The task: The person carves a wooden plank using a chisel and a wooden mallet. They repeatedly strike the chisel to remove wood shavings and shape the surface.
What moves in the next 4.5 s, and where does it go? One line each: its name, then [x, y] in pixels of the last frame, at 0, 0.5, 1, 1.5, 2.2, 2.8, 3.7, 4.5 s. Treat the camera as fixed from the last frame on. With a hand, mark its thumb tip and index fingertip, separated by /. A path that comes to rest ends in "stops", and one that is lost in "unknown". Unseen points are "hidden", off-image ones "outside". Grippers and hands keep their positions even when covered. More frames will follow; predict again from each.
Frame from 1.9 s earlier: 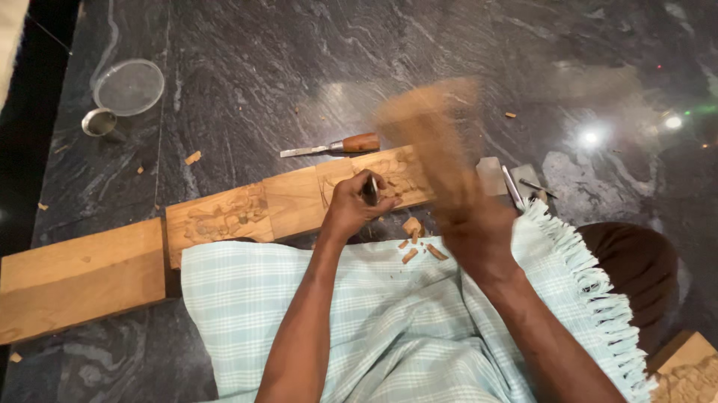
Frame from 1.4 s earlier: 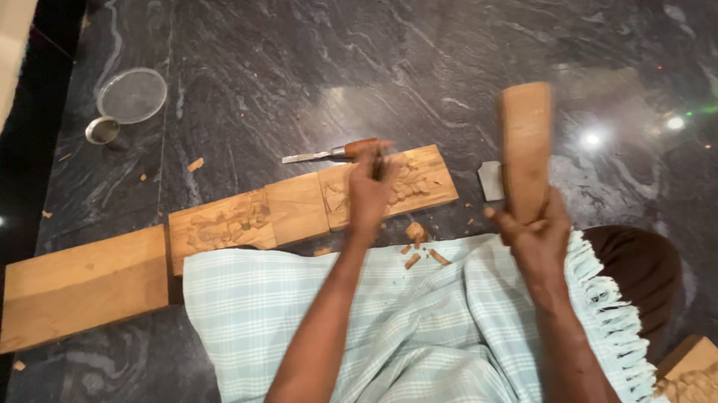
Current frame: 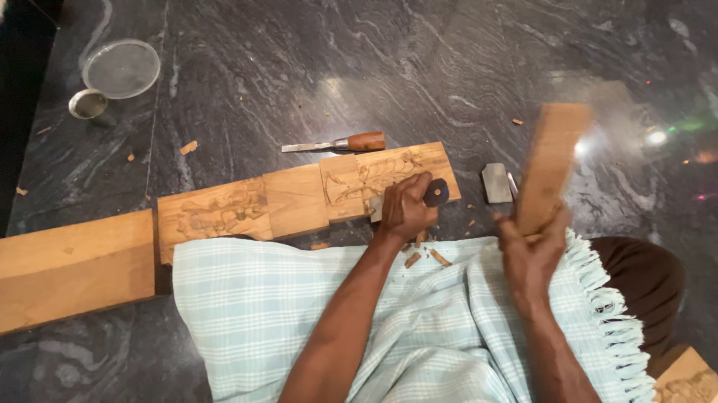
wooden block mallet: [551, 166] [518, 177] [470, 184] [447, 173] [491, 247] [459, 211] [663, 134] [577, 134]
flat dark metal chisel blade: [416, 198] [417, 195] [415, 189] [411, 206] [384, 110] [434, 184] [433, 180] [428, 179]
left hand: [435, 193]/[431, 185] [437, 188]/[428, 183] [424, 185]/[417, 158] [465, 210]/[465, 178] [392, 109]/[385, 106] [459, 180]/[456, 150] [443, 175]/[440, 153] [436, 176]/[435, 157]
right hand: [496, 218]/[530, 198] [494, 218]/[492, 217] [454, 235]/[477, 206] [455, 234]/[461, 216] [245, 301]/[236, 192] [440, 234]/[468, 208] [570, 193]/[623, 167] [516, 196]/[572, 156]

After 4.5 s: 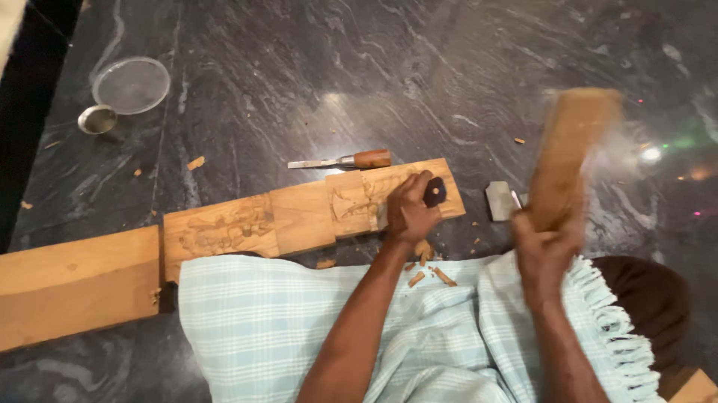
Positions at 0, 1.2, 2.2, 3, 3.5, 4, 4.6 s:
wooden block mallet: [567, 157] [574, 156] [520, 176] [569, 170] [586, 159] [470, 184] [547, 159]
left hand: [433, 194]/[431, 176] [436, 197]/[430, 183] [440, 193]/[429, 159] [438, 190]/[434, 169] [436, 189]/[434, 178] [438, 192]/[435, 184] [433, 192]/[429, 187]
right hand: [510, 215]/[563, 178] [507, 212]/[551, 179] [487, 224]/[507, 195] [517, 215]/[571, 180] [509, 207]/[557, 185] [479, 232]/[508, 195] [496, 210]/[536, 182]

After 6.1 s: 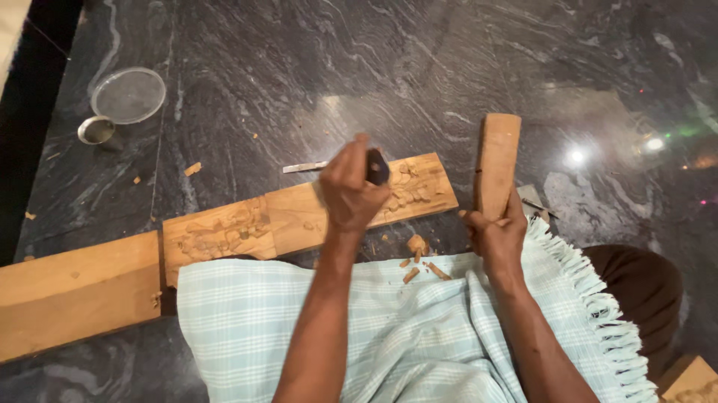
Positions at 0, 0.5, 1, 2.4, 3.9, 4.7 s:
wooden block mallet: [496, 168] [509, 166] [494, 174] [468, 195] [455, 192] [395, 170]
flat dark metal chisel blade: [368, 171] [411, 192] [401, 181] [329, 174] [339, 199] [353, 198]
left hand: [375, 158]/[364, 136] [421, 187]/[416, 170] [412, 178]/[406, 159] [346, 173]/[346, 154] [351, 196]/[346, 202] [366, 195]/[358, 202]
right hand: [466, 214]/[492, 178] [473, 211]/[494, 185] [465, 223]/[499, 181] [466, 252]/[495, 198] [454, 250]/[486, 194] [440, 204]/[430, 149]

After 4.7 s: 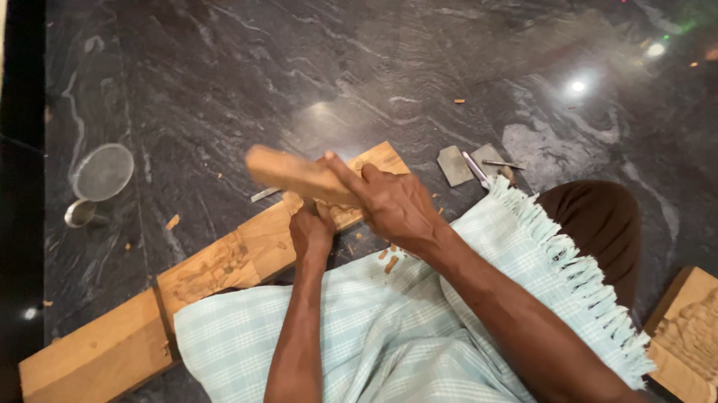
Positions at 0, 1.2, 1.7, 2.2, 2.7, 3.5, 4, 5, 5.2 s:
wooden block mallet: [309, 177] [384, 99] [323, 182] [414, 146] [451, 140] [428, 141] [450, 124] [398, 157] [453, 115]
flat dark metal chisel blade: [314, 206] [307, 206] [320, 207] [318, 183] [377, 183] [370, 185] [381, 186] [366, 182] [365, 184]
left hand: [323, 200]/[321, 208] [316, 200]/[315, 206] [326, 200]/[322, 206] [331, 182]/[312, 159] [386, 186]/[370, 158] [377, 177]/[370, 173] [390, 180]/[380, 173] [375, 172]/[366, 175] [376, 173]/[367, 176]
right hand: [367, 193]/[329, 150] [402, 169]/[435, 96] [375, 208]/[352, 161] [425, 206]/[442, 147] [442, 197]/[464, 149] [421, 194]/[451, 141] [432, 182]/[468, 129] [418, 206]/[427, 148] [423, 176]/[452, 130]

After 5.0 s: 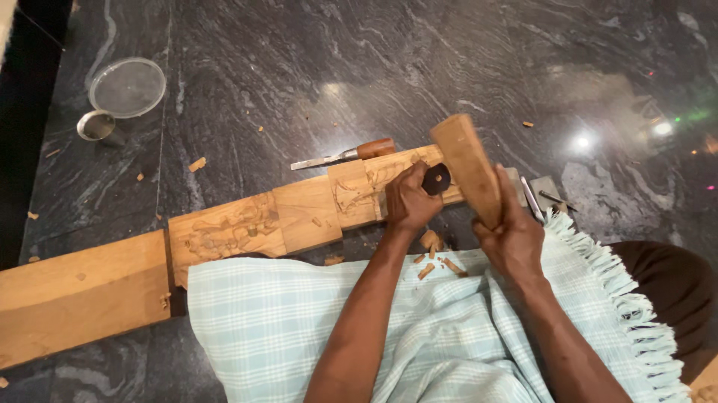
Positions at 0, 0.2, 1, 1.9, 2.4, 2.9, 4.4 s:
wooden block mallet: [469, 168] [557, 143] [597, 131] [465, 167] [545, 148] [486, 170] [490, 160]
flat dark metal chisel blade: [426, 185] [424, 186] [422, 183] [422, 187] [422, 189] [381, 167] [376, 169]
left hand: [439, 177]/[429, 178] [439, 178]/[428, 178] [440, 178]/[429, 177] [441, 178]/[431, 172] [439, 183]/[428, 177] [396, 160]/[390, 157] [406, 183]/[384, 160]
right hand: [475, 225]/[505, 169] [498, 196]/[551, 158] [526, 192]/[594, 156] [476, 215]/[506, 169] [492, 203]/[533, 168] [473, 225]/[511, 170] [471, 223]/[517, 165]

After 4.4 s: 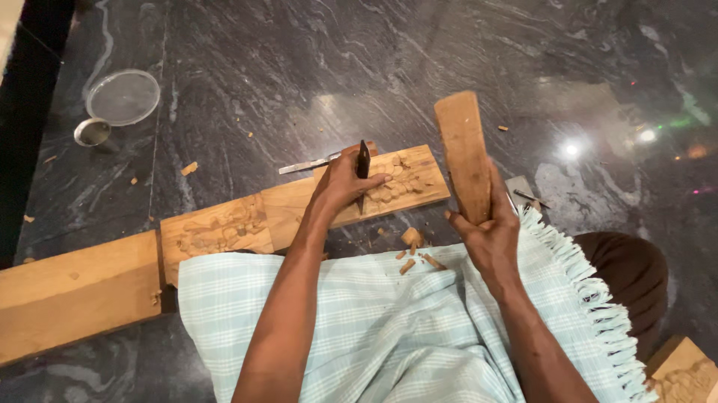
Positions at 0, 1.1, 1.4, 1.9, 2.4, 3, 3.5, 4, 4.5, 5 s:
wooden block mallet: [464, 157] [472, 152] [504, 123] [397, 174] [587, 139] [560, 150] [491, 167] [553, 159] [465, 182] [500, 163]
flat dark metal chisel blade: [362, 168] [339, 171] [361, 184] [365, 190] [425, 176] [424, 196] [423, 193] [420, 196] [421, 190] [419, 190]
left hand: [391, 181]/[370, 160] [358, 167]/[349, 164] [383, 197]/[367, 183] [382, 199]/[368, 185] [427, 190]/[425, 151] [445, 195]/[436, 186] [445, 188]/[431, 186] [441, 192]/[430, 189] [440, 186]/[429, 184] [434, 190]/[426, 183]
right hand: [449, 215]/[488, 161] [457, 212]/[500, 158] [469, 196]/[537, 135] [432, 224]/[435, 173] [535, 192]/[569, 168] [519, 194]/[540, 184] [480, 217]/[516, 178] [508, 211]/[533, 185] [470, 224]/[494, 185] [475, 210]/[510, 178]

